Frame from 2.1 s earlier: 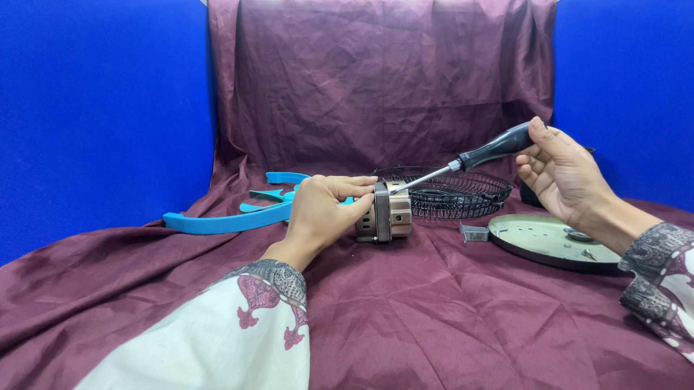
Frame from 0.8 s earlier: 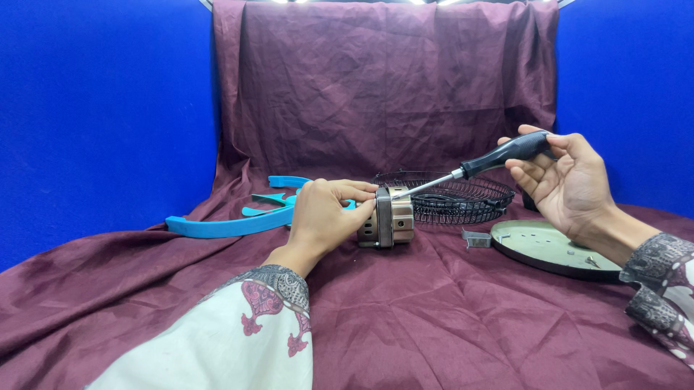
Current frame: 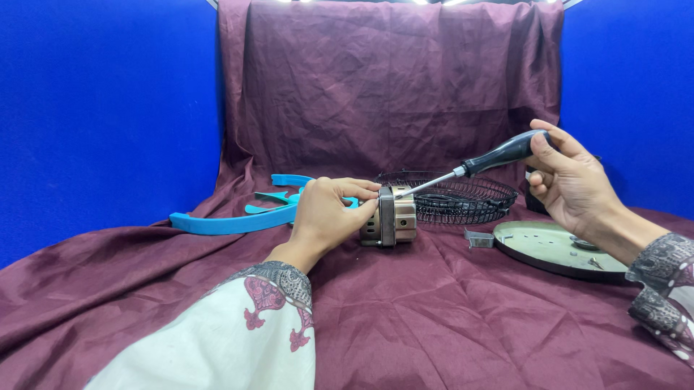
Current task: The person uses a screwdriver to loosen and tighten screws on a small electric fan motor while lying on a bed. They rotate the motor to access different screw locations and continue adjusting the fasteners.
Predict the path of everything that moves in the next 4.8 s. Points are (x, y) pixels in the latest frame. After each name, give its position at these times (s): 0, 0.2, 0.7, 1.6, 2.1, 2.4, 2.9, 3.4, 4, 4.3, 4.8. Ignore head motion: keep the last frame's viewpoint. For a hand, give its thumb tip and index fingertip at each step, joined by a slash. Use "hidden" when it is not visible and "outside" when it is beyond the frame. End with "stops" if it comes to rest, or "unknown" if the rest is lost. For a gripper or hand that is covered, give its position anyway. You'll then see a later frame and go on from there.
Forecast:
black-handled screwdriver: (472, 167) (472, 166) (473, 170) (473, 172) (472, 170) (467, 167) (471, 168) (470, 176) (491, 184) (486, 187) (479, 194)
right hand: (540, 138)/(531, 124) (542, 138)/(531, 126) (546, 137)/(543, 131) (540, 138)/(534, 145) (536, 130)/(525, 144) (535, 135)/(529, 138) (543, 130)/(531, 144) (537, 150)/(513, 148) (539, 177)/(532, 167) (533, 181)/(528, 177) (524, 187)/(519, 181)

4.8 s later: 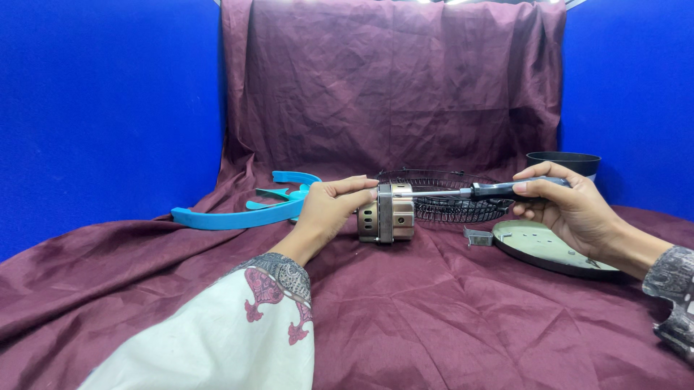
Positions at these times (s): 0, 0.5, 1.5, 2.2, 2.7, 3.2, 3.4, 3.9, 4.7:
black-handled screwdriver: (479, 192) (479, 191) (474, 193) (534, 195) (518, 214) (527, 172) (488, 141) (458, 154) (449, 170)
metal fan motor: (386, 212) (385, 213) (382, 213) (380, 217) (394, 209) (395, 223) (400, 224) stops
long silver screw: hidden hidden hidden hidden hidden (499, 206) (444, 189) (420, 197) (419, 202)
left hand: (371, 194)/(375, 184) (371, 195)/(374, 183) (366, 193)/(375, 184) (396, 217)/(384, 203) (407, 242)/(380, 173) (405, 245)/(388, 190) (415, 244)/(391, 189) (418, 241)/(394, 189) (408, 223)/(410, 193)
right hand: (525, 185)/(519, 179) (527, 184)/(523, 177) (529, 194)/(515, 187) (537, 223)/(539, 219) (525, 251)/(530, 245) (512, 206)/(523, 204) (462, 190)/(477, 178) (433, 195)/(455, 185) (428, 201)/(438, 196)

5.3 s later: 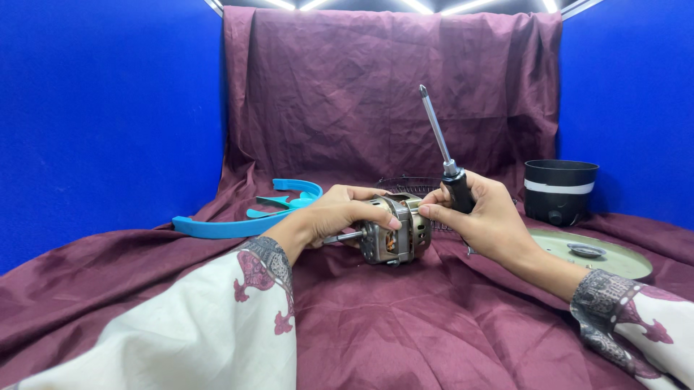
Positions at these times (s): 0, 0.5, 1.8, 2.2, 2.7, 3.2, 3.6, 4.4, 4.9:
black-handled screwdriver: (453, 178) (453, 177) (508, 191) (454, 164) (453, 171) (437, 186) (438, 186) (448, 195) (443, 196)
left hand: (390, 226)/(395, 201) (403, 234)/(381, 193) (413, 256)/(389, 197) (418, 254)/(406, 197) (419, 251)/(402, 194) (420, 247)/(399, 194) (420, 247)/(400, 193) (421, 250)/(401, 199) (422, 252)/(403, 201)
right hand: (423, 211)/(434, 205) (422, 209)/(434, 201) (497, 229)/(515, 212) (425, 203)/(442, 192) (418, 203)/(437, 195) (409, 202)/(428, 206) (412, 202)/(418, 197) (424, 210)/(419, 216) (421, 204)/(423, 213)

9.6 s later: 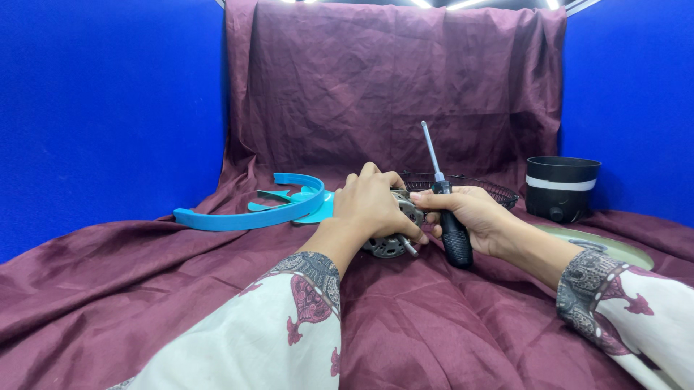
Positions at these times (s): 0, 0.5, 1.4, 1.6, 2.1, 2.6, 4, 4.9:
black-handled screwdriver: (442, 188) (451, 195) (485, 202) (479, 205) (474, 199) (475, 201) (475, 185) (476, 174)
left hand: (421, 246)/(400, 191) (413, 254)/(409, 200) (371, 203)/(372, 197) (372, 204)/(373, 196) (370, 203)/(369, 198) stops
right hand: (419, 195)/(424, 203) (433, 198)/(422, 209) (498, 220)/(479, 198) (492, 223)/(473, 202) (488, 215)/(476, 188) (492, 215)/(488, 193) (534, 163)/(520, 159) (532, 156)/(538, 145)

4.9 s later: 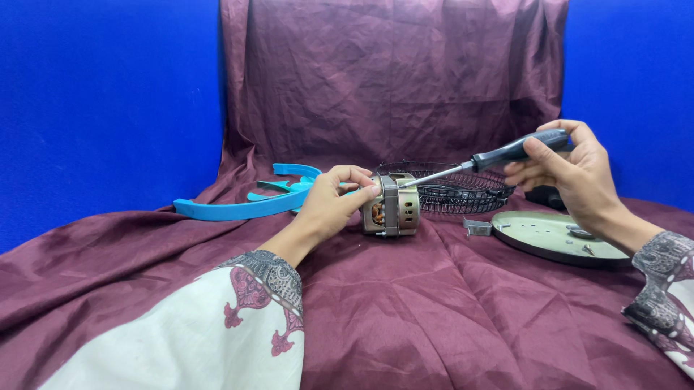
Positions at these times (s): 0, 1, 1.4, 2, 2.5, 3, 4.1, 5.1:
right hand: (536, 144)/(542, 132) (562, 125)/(551, 128) (554, 141)/(529, 133) (530, 146)/(510, 160) (535, 144)/(519, 148) (534, 141)/(523, 143) (537, 134)/(536, 130) (538, 135)/(551, 129)

